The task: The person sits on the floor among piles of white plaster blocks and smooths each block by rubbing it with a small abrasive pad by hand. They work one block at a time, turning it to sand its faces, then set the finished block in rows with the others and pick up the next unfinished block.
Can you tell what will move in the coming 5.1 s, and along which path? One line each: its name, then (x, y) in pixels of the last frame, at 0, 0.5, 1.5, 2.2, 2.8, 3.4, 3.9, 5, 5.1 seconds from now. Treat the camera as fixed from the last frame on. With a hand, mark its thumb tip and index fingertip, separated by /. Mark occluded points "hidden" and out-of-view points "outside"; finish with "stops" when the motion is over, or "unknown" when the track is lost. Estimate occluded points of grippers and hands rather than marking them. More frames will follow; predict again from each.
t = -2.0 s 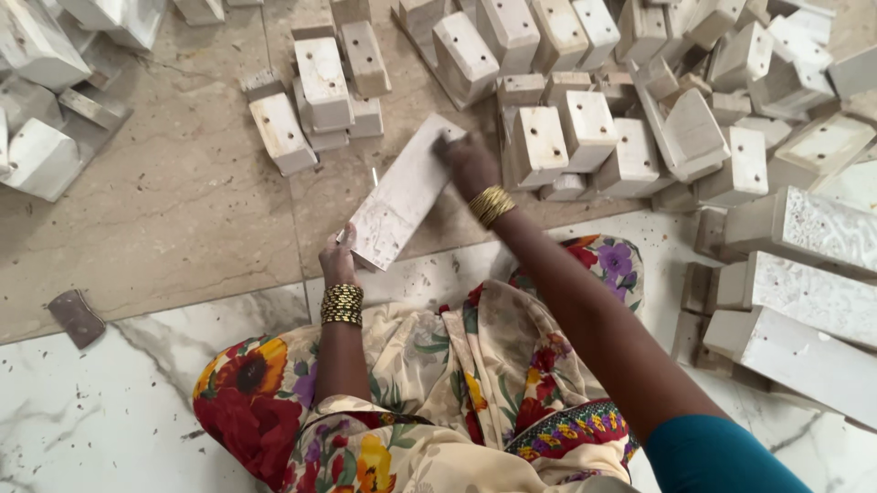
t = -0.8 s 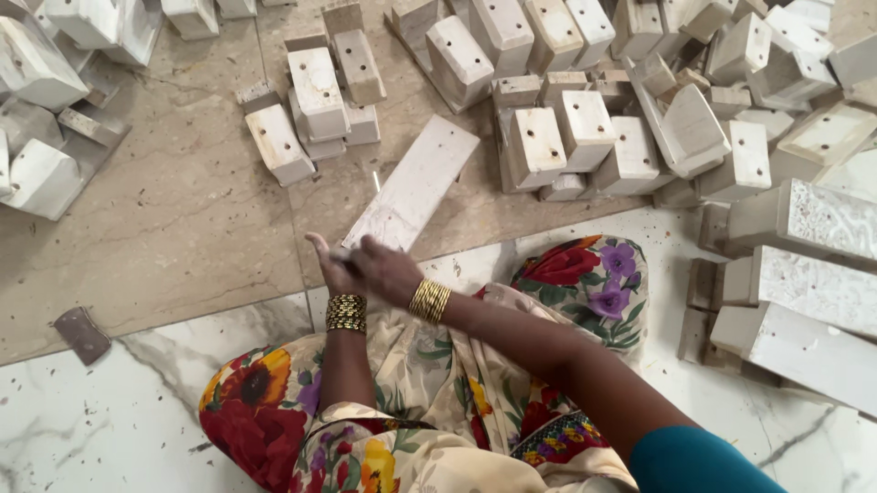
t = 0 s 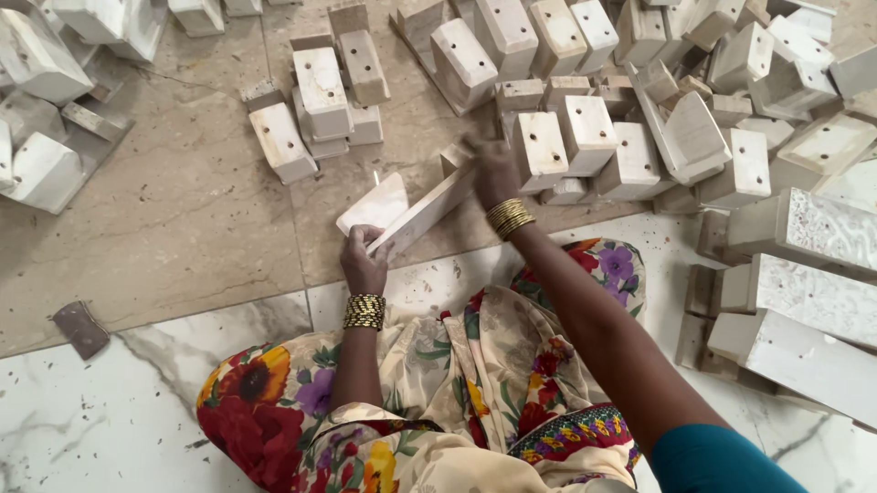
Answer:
dark abrasive pad: (473, 145) (429, 214) (488, 239) (482, 233) (489, 216) (520, 203) (490, 220) (461, 223) (452, 200)
long white block with two holes: (406, 212) (409, 202) (437, 224) (451, 224) (468, 172) (475, 133) stops
stained white block with two holes: (319, 84) (319, 84) (319, 84) (319, 84) (319, 84) (319, 84) (311, 86) (388, 227) (394, 226)
left hand: (389, 240)/(375, 230) (395, 235)/(375, 223) (444, 264)/(445, 264) (461, 290)/(421, 233) (492, 236)/(442, 193) (503, 187)/(458, 138) (337, 115)/(274, 89) (396, 254)/(355, 212) (393, 257)/(362, 213)
right hand: (470, 154)/(463, 142) (443, 223)/(428, 208) (489, 238)/(488, 235) (488, 235)/(490, 237) (500, 221)/(501, 213) (528, 203)/(526, 197) (498, 219)/(497, 213) (476, 220)/(478, 215) (466, 197)/(471, 197)

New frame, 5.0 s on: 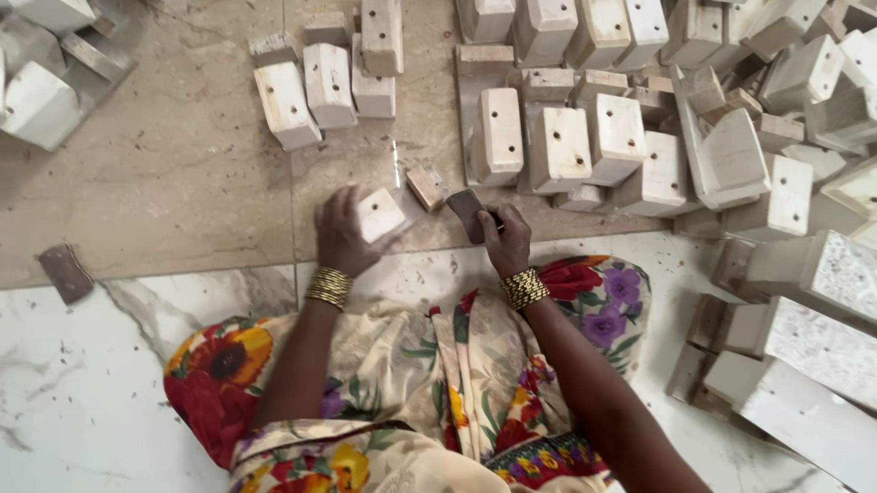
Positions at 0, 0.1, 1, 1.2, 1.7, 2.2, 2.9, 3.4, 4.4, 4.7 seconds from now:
dark abrasive pad: (467, 214) (461, 188) (420, 183) (414, 191) (463, 212) (338, 236) (368, 291) (471, 220) (431, 264) (472, 219)
stained white block with two holes: (389, 210) (396, 209) (400, 220) (400, 216) (397, 214) (391, 215) (398, 216) (400, 224) (386, 240) (391, 227)
left hand: (395, 237)/(358, 188) (393, 238)/(366, 189) (411, 244)/(385, 200) (413, 240)/(387, 199) (407, 223)/(374, 181) (338, 193)/(366, 208) (385, 225)/(362, 219) (382, 246)/(391, 201) (385, 268)/(358, 186) (399, 268)/(352, 200)
right hand: (483, 213)/(486, 208) (476, 187)/(481, 188) (431, 191)/(434, 186) (419, 208)/(416, 187) (473, 222)/(475, 213) (348, 243)/(343, 229) (372, 289)/(376, 286) (483, 221)/(485, 212) (438, 253)/(438, 253) (483, 222)/(482, 208)

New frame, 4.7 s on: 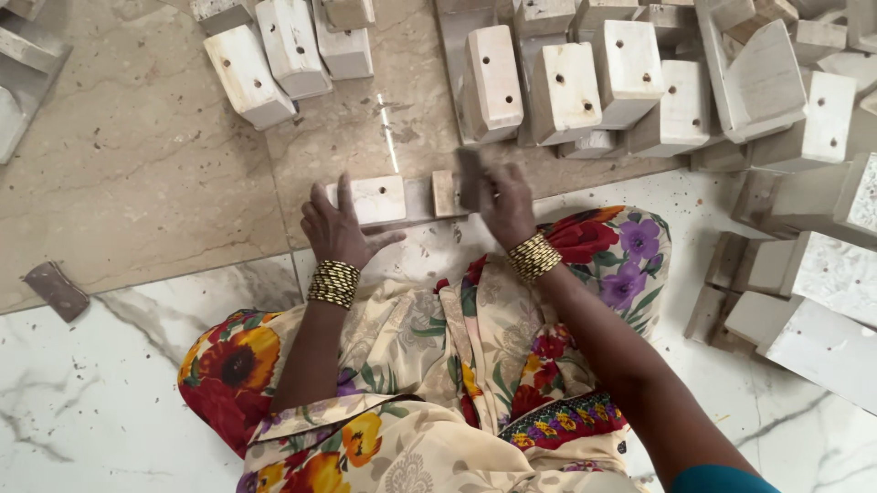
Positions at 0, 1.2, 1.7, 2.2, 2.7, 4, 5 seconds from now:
dark abrasive pad: (471, 178) (406, 166) (483, 183) (576, 114) (538, 143) (492, 162) (418, 140)
stained white block with two holes: (386, 199) (404, 198) (379, 199) (467, 69) (503, 68) (520, 56) (520, 56)
slim beige block with two holes: (348, 11) (348, 11) (348, 11) (348, 11) (348, 11) (344, 15) (398, 174)
left hand: (401, 238)/(341, 173) (424, 225)/(385, 176) (398, 214)/(352, 183) (477, 70)/(403, 58) (491, 97)/(449, 73) (358, 60)/(306, 50) (419, 195)/(382, 166)
right hand: (483, 180)/(481, 165) (418, 164)/(423, 164) (502, 183)/(501, 178) (586, 121)/(590, 114) (549, 147)/(545, 140) (505, 161)/(498, 157) (416, 144)/(422, 138)

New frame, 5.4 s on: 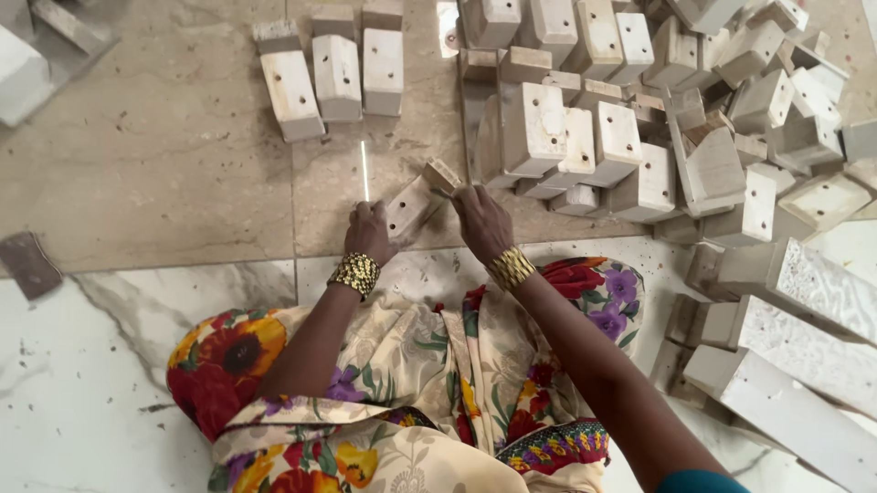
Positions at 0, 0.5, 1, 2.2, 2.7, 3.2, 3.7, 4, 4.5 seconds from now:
dark abrasive pad: (456, 197) (390, 220) (399, 248) (409, 284) (458, 242) (427, 278) (444, 247) (446, 209) (416, 258)
slim beige block with two holes: (415, 203) (423, 189) (416, 197) (418, 196) (383, 217) (372, 216) (415, 202) (414, 203) (408, 198)
left hand: (409, 241)/(381, 202) (397, 217)/(369, 173) (389, 231)/(381, 193) (412, 232)/(383, 203) (419, 244)/(403, 193) (416, 240)/(405, 196) (403, 256)/(396, 209) (412, 269)/(384, 194) (396, 247)/(375, 186)
right hand: (455, 200)/(460, 198) (399, 227)/(398, 220) (404, 238)/(403, 236) (407, 282)/(406, 283) (466, 235)/(477, 234) (435, 271)/(434, 267) (453, 241)/(458, 242) (453, 210)/(455, 209) (422, 256)/(422, 249)

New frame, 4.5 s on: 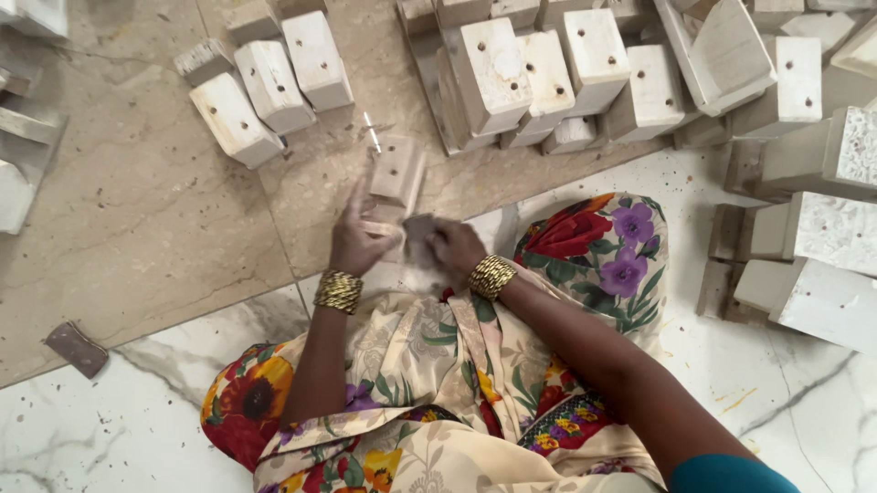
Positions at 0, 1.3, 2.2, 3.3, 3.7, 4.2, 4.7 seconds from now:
dark abrasive pad: (423, 238) (422, 155) (491, 198) (592, 74) (457, 163) (429, 192) (431, 185)
slim beige block with two holes: (392, 185) (399, 201) (419, 244) (549, 39) stops
white block with two holes: (315, 52) (315, 52) (315, 52) (315, 52) (315, 52) (314, 52) (365, 199)
left hand: (398, 235)/(359, 179) (411, 247)/(355, 196) (374, 267)/(343, 177) (516, 117)/(455, 80) (409, 116)/(348, 96) (349, 91)/(273, 59) (376, 238)/(329, 206)
right hand: (429, 235)/(427, 226) (414, 176)/(409, 157) (474, 293)/(486, 206) (538, 109)/(573, 84) (468, 189)/(458, 171) (445, 205)/(441, 161) (445, 190)/(450, 185)

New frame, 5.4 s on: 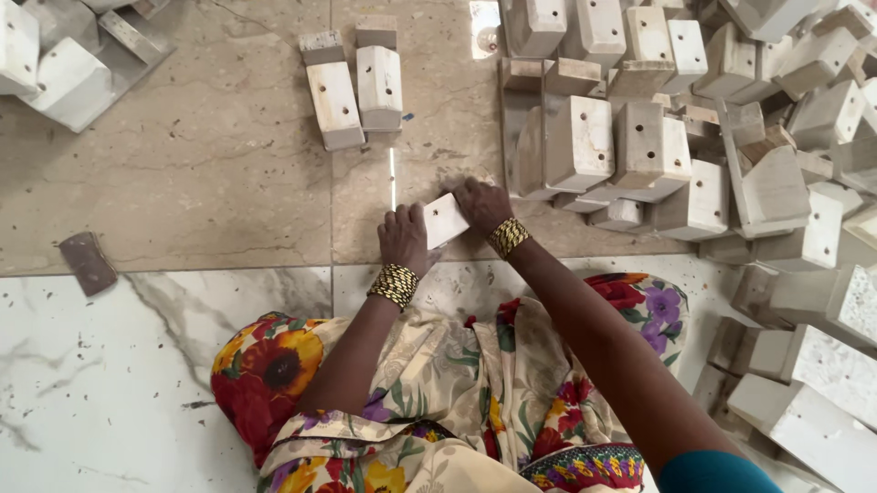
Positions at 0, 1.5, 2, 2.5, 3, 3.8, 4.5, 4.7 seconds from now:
dark abrasive pad: (459, 192) (494, 230) (484, 262) (465, 211) (461, 204) (436, 189) (484, 210) (424, 208)
white block with two holes: (441, 219) (410, 236) (416, 230) (434, 226) (431, 224) (424, 222) (435, 221) (425, 222)
left hand: (437, 251)/(416, 207) (399, 266)/(391, 214) (417, 259)/(389, 211) (442, 255)/(418, 210) (433, 249)/(414, 199) (427, 252)/(396, 202) (424, 265)/(392, 183) (425, 261)/(386, 179)
right hand: (453, 192)/(458, 188) (507, 230)/(506, 217) (495, 262)/(492, 248) (473, 223)/(470, 212) (467, 217)/(473, 214) (441, 190)/(442, 185) (488, 212)/(493, 209) (413, 233)/(416, 206)

